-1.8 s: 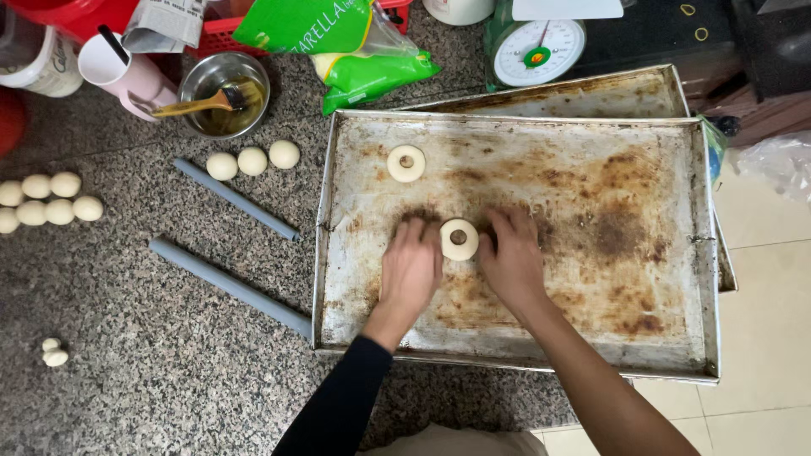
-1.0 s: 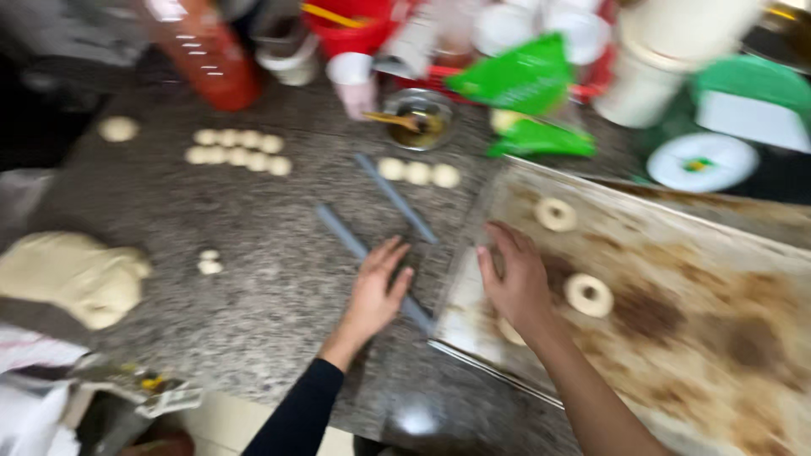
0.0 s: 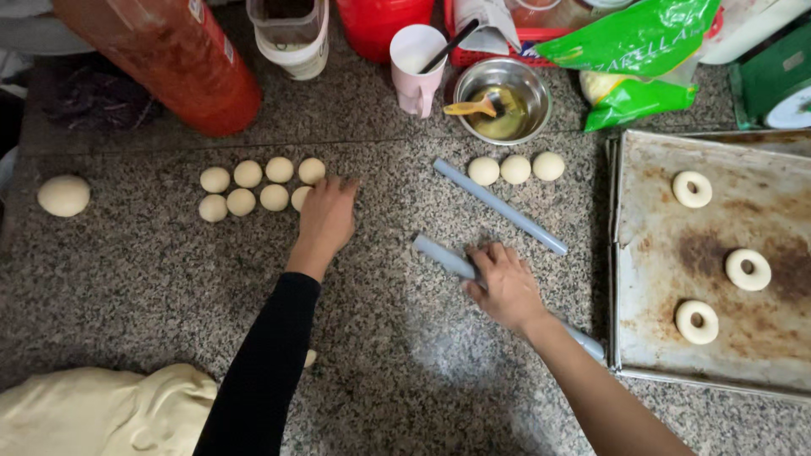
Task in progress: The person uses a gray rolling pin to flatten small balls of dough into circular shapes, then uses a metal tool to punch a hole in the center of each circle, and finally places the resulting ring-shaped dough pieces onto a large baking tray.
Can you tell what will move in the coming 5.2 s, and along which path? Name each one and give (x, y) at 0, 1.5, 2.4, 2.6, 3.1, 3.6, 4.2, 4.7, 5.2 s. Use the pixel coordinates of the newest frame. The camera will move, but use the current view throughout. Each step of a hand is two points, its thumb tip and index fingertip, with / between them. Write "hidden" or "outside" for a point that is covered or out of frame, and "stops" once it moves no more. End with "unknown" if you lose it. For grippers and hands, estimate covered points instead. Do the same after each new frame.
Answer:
thick gray rolling pin: (507, 296) (483, 288) (474, 235) (461, 233) (460, 362) (445, 328) (464, 283) (455, 324) (443, 321)
small dough ball: hidden (429, 354) hidden hidden (467, 355) (467, 355) (470, 353) (482, 357) (482, 357)
left hand: (347, 204)/(350, 181) (436, 347)/(427, 330) (483, 294)/(454, 268) (494, 311)/(468, 283) (462, 388)/(439, 359) (428, 315)/(406, 287) (462, 347)/(446, 324) (452, 362)/(432, 334) (427, 297)/(397, 266)
right hand: (467, 286)/(471, 250) (497, 318)/(501, 285) (511, 294)/(521, 266) (507, 290)/(513, 268) (491, 377)/(485, 348) (461, 305)/(459, 267) (503, 313)/(505, 288) (493, 339)/(488, 316) (460, 288)/(461, 248)

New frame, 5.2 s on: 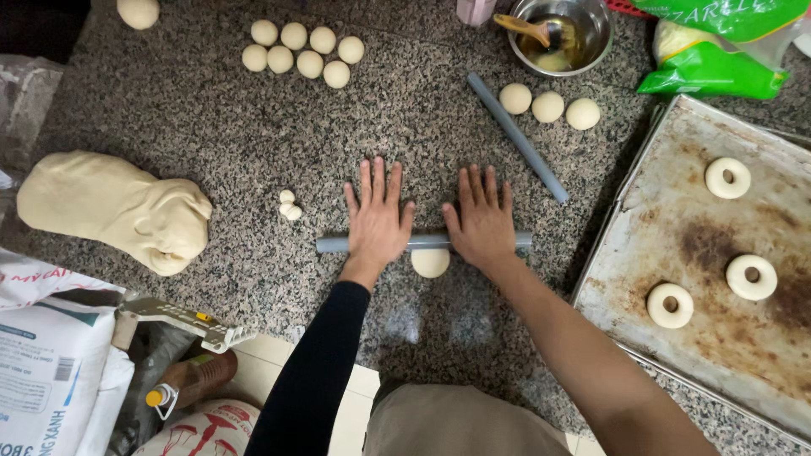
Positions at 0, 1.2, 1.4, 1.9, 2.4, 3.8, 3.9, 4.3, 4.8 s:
thick gray rolling pin: (424, 241) (452, 224) (434, 271) (431, 249) (434, 251) (438, 289) (430, 281) (371, 280) (369, 276)
left hand: (411, 203)/(394, 166) (406, 260)/(401, 247) (414, 283)/(407, 249) (414, 205)/(397, 171) (424, 227)/(407, 193) (416, 295)/(410, 262) (384, 274)/(372, 247) (291, 235)/(320, 239) (439, 246)/(413, 288)
right hand: (444, 205)/(463, 171) (468, 244)/(481, 226) (460, 280)/(463, 258) (454, 214)/(467, 179) (456, 223)/(462, 187) (467, 297)/(472, 268) (464, 294)/(473, 271) (339, 284)/(358, 264) (370, 258)/(389, 269)

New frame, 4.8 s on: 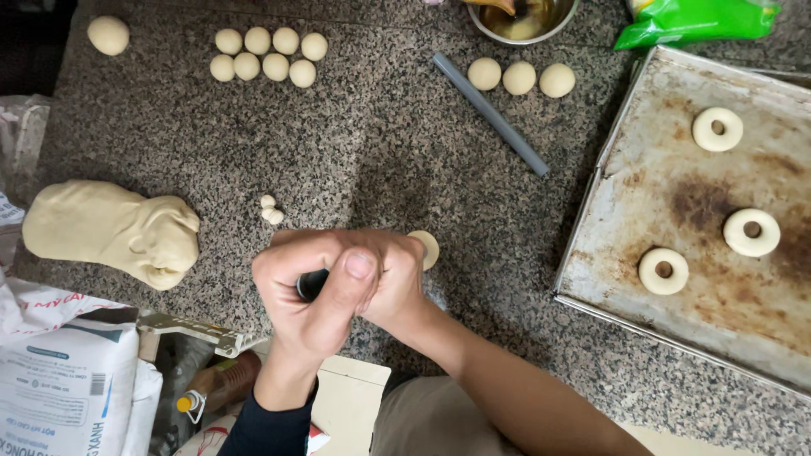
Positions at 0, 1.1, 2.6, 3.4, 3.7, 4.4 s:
thick gray rolling pin: (317, 282) (327, 278) (371, 259) (472, 138) (443, 204) (465, 194)
small dough ball: (424, 250) (424, 250) hidden (415, 253) (404, 250) (418, 251)
left hand: (363, 251)/(354, 293) (381, 246)/(362, 289) (400, 209)/(391, 255) (411, 256)/(410, 253) (390, 243)/(391, 241) (358, 234)/(358, 226)
right hand: (328, 261)/(352, 268) (338, 255)/(360, 265) (367, 251)/(375, 262) (481, 184)/(492, 162) (453, 224)/(447, 189) (434, 248)/(440, 230)

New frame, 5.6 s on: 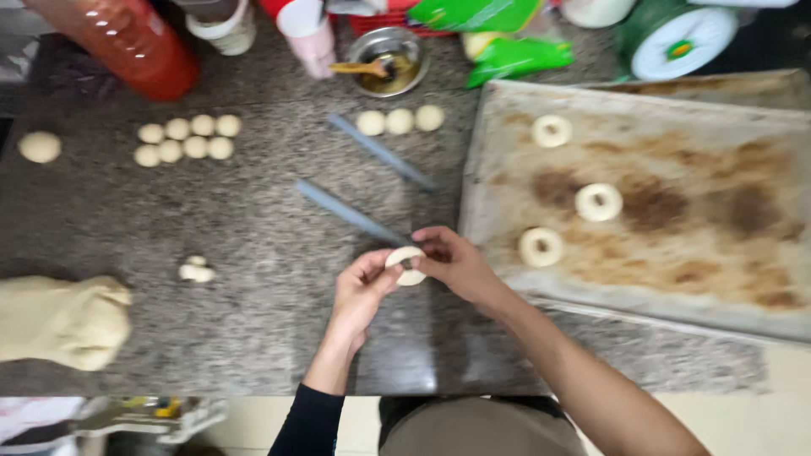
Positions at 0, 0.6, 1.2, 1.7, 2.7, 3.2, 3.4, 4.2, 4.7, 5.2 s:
thick gray rolling pin: (374, 227) (374, 227) (374, 227) (374, 227) (344, 204) (364, 225) (363, 222) (382, 240) (376, 247) (387, 245)
small dough ball: (407, 265) (609, 207) (629, 156) (630, 145) stops
small dough ball: (221, 148) (221, 148) (221, 148) (221, 148) (221, 148) (236, 164) (242, 170) (277, 273) (304, 295) (303, 283)
left hand: (396, 269)/(398, 257) (604, 201)/(588, 185) (615, 143)/(611, 130) (633, 190)/(633, 160) (230, 190)/(217, 176) (255, 169)/(236, 151) (258, 175)/(240, 162) (247, 247)/(269, 257) (273, 273)/(296, 282) (273, 260)/(301, 268)
right hand: (416, 262)/(415, 241) (624, 201)/(618, 194) (643, 158)/(645, 142) (660, 181)/(661, 150) (293, 208)/(296, 181) (322, 219)/(331, 189) (326, 221)/(333, 190) (375, 260)/(372, 229) (378, 271)/(372, 239) (378, 266)/(374, 231)

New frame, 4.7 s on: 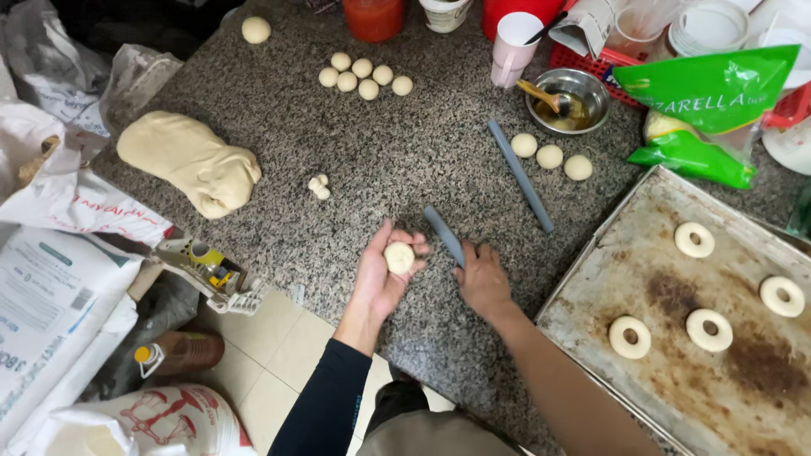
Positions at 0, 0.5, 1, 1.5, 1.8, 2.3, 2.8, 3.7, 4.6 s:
thick gray rolling pin: (457, 250) (466, 252) (473, 260) (478, 193) (468, 191) (440, 229) (421, 261) (451, 232) (427, 253)
small dough ball: (399, 257) (397, 246) (414, 246) (417, 255) (419, 261) (422, 271) (422, 271) (422, 272) (426, 263)
left hand: (386, 223)/(403, 243) (386, 212)/(407, 233) (422, 249)/(425, 236) (457, 231)/(445, 205) (458, 228)/(445, 204) (429, 229)/(423, 206) (410, 230)/(404, 204) (422, 269)/(419, 258) (422, 217)/(418, 187)
right hand: (456, 272)/(466, 243) (458, 268)/(473, 237) (465, 276)/(487, 252) (473, 231)/(491, 218) (473, 232)/(491, 215) (448, 246)/(459, 233) (437, 239)/(451, 221) (461, 254)/(473, 236) (449, 224)/(466, 202)

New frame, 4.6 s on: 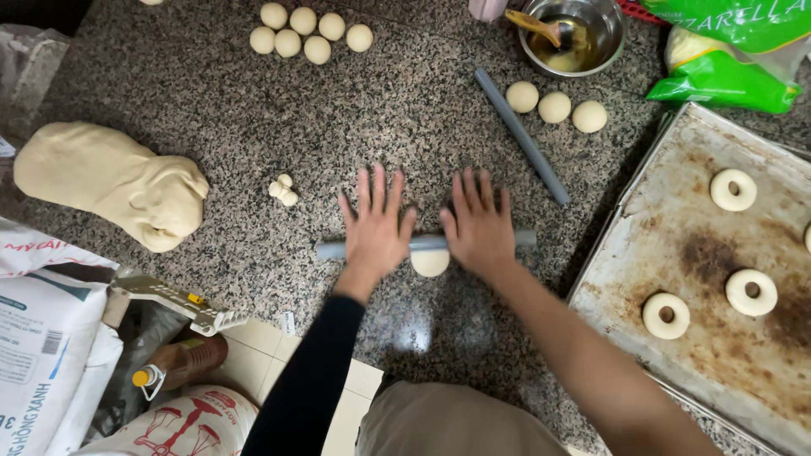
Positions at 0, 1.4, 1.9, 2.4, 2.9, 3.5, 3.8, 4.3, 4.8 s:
thick gray rolling pin: (427, 244) (432, 270) (425, 250) (425, 260) (431, 268) (431, 274) (430, 282) (361, 272) (334, 280)
left hand: (413, 208)/(400, 170) (404, 282)/(397, 254) (406, 208)/(390, 170) (405, 226)/(382, 192) (418, 251)/(409, 214) (413, 262)/(404, 227) (413, 281)/(402, 248) (231, 196)/(254, 218) (398, 273)/(397, 293)
right hand: (446, 210)/(461, 177) (452, 279)/(455, 258) (450, 215)/(464, 180) (446, 223)/(456, 192) (458, 249)/(467, 220) (453, 252)/(455, 228) (446, 285)/(458, 250) (376, 290)/(389, 264) (355, 266)/(381, 272)

